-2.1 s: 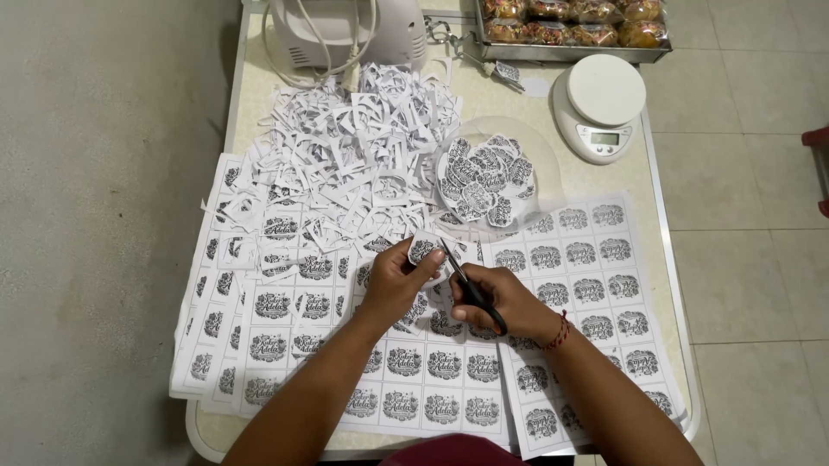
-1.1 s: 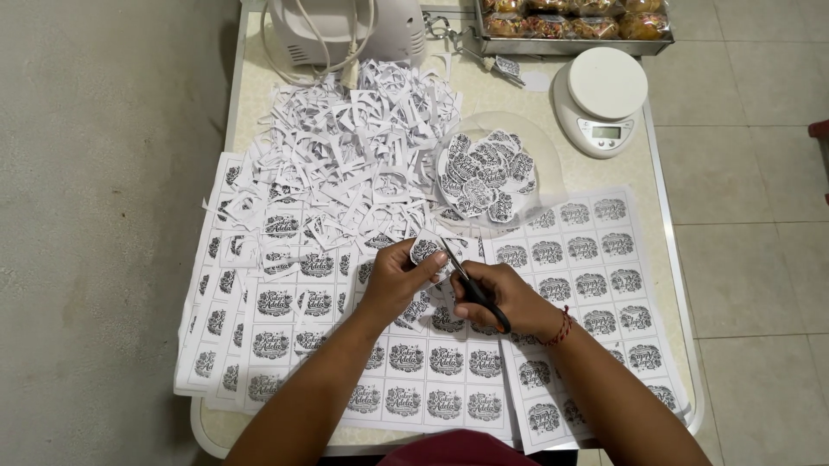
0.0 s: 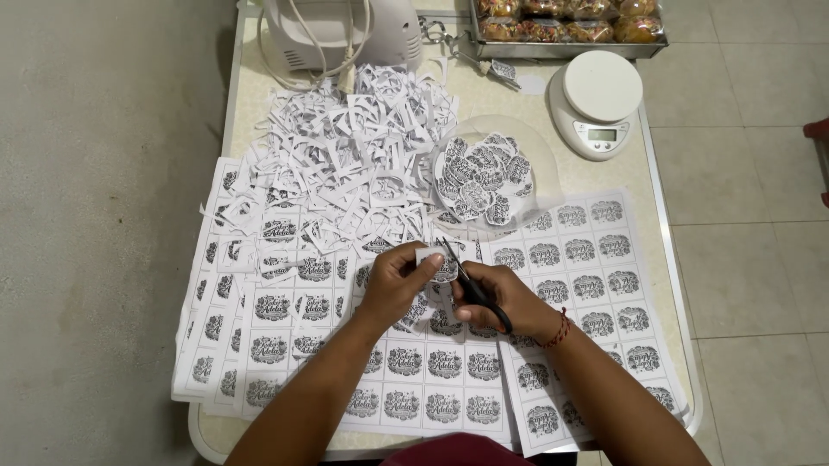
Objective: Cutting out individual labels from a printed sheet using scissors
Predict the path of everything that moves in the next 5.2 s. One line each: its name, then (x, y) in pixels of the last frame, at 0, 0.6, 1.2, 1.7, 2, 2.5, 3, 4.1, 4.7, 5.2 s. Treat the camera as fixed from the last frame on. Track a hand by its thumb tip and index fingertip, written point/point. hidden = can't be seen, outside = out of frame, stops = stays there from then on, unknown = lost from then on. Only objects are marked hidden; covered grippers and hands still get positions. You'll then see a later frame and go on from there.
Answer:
rounded printed paper label: (438, 264) (443, 267) (442, 266) (438, 264) (436, 261) (432, 258) (434, 252) (435, 247) (436, 248) (434, 255)
left hand: (441, 256)/(441, 274) (450, 264)/(447, 279) (446, 261)/(442, 280) (441, 259)/(430, 282) (434, 253)/(425, 273) (428, 250)/(428, 263) (455, 263)/(448, 261) (433, 253)/(422, 275) (437, 252)/(426, 274) (439, 253)/(439, 266)

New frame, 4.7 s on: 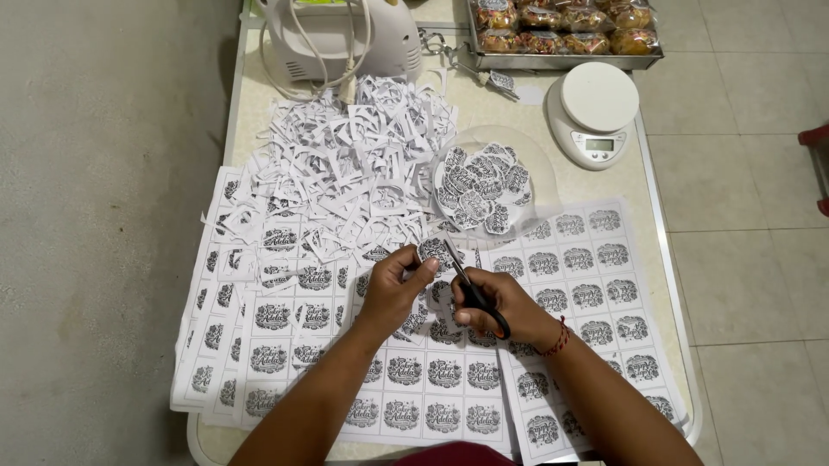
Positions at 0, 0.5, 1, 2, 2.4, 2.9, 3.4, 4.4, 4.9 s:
left hand: (436, 261)/(425, 283) (437, 262)/(438, 275) (438, 261)/(440, 270) (437, 259)/(439, 273) (438, 258)/(442, 271) (438, 261)/(443, 268) (439, 261)/(446, 269) (429, 257)/(431, 269) (420, 248)/(425, 266)

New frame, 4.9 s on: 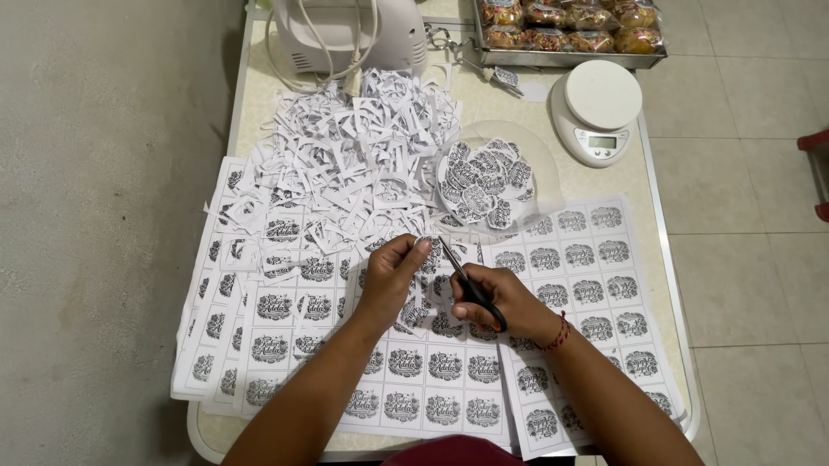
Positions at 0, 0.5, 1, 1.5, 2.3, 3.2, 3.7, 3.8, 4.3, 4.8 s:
rounded printed paper label: (425, 252) (430, 254) hidden hidden (417, 234) (435, 253) (431, 247) stops
left hand: (423, 244)/(427, 262) (429, 249)/(431, 267) (374, 239)/(380, 233) (385, 244)/(387, 235) (412, 243)/(415, 223) (434, 251)/(431, 256) (430, 245)/(429, 248) (429, 245)/(428, 241) (423, 240)/(405, 220) (433, 247)/(422, 234)

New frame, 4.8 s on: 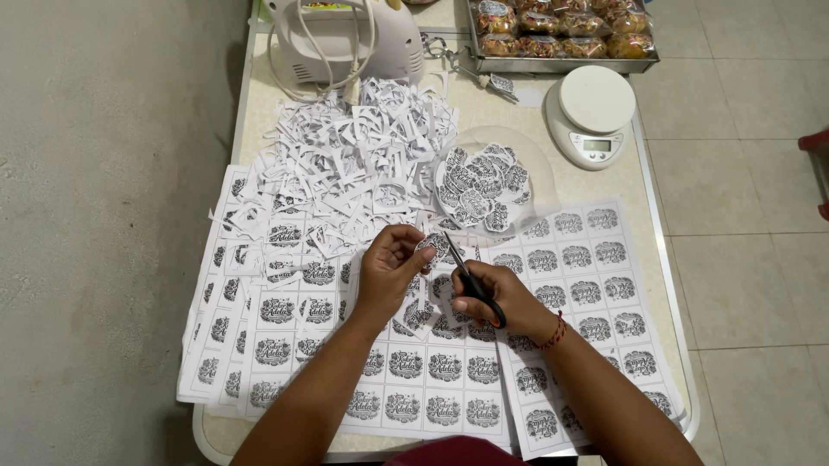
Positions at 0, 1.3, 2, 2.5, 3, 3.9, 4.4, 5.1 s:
black and orange scissors: (471, 282) (471, 282) (470, 283) (477, 272) (514, 247) (525, 267) (503, 267) (487, 272)
rounded printed paper label: (434, 247) (433, 247) (430, 249) (427, 240) (454, 218) (505, 176) stops
left hand: (430, 250)/(420, 238) (424, 247)/(423, 234) (420, 241)/(424, 231) (415, 243)/(409, 239) (421, 250)/(420, 249) (457, 304)/(462, 275) (442, 280)/(453, 254) (434, 261)/(415, 236)
right hand: (452, 304)/(455, 296) (453, 304)/(456, 298) (454, 307)/(455, 299) (463, 292)/(452, 277) (503, 255)/(491, 214) (491, 268)/(500, 243) (476, 274)/(480, 247) (469, 284)/(461, 264)

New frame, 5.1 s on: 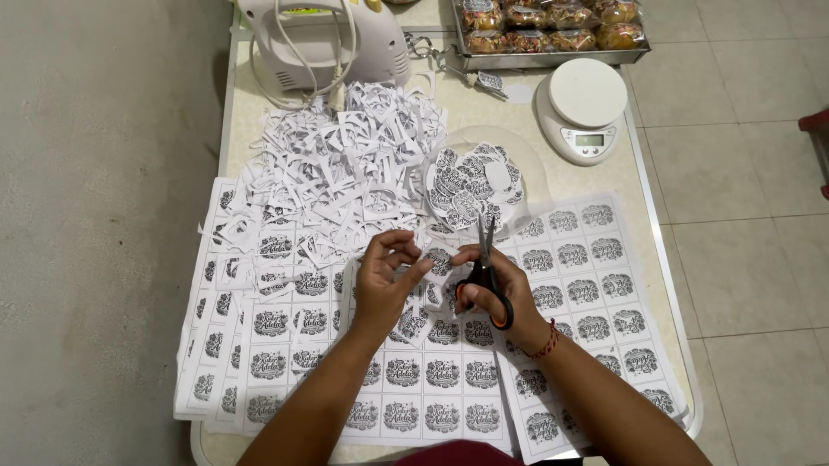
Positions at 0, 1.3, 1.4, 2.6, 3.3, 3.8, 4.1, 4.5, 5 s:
black and orange scissors: (483, 273) (485, 263) (487, 263) (481, 270) (463, 298) (465, 299) (465, 297) (462, 297) (458, 297)
square printed paper label: (439, 263) (446, 275) (446, 277) (432, 271) (423, 270) (427, 274) (429, 274) (410, 261) (413, 263)
left hand: (428, 264)/(408, 239) (452, 287)/(441, 276) (455, 291)/(442, 279) (443, 281)/(436, 267) (425, 262)/(422, 272) (431, 265)/(426, 275) (432, 268)/(426, 273) (416, 253)/(411, 261) (423, 257)/(417, 263)
right hand: (465, 286)/(456, 266) (461, 280)/(462, 252) (462, 277)/(463, 249) (453, 288)/(455, 257) (447, 326)/(438, 308) (448, 320)/(445, 308) (449, 320)/(446, 308) (445, 322)/(443, 307) (442, 322)/(441, 309)

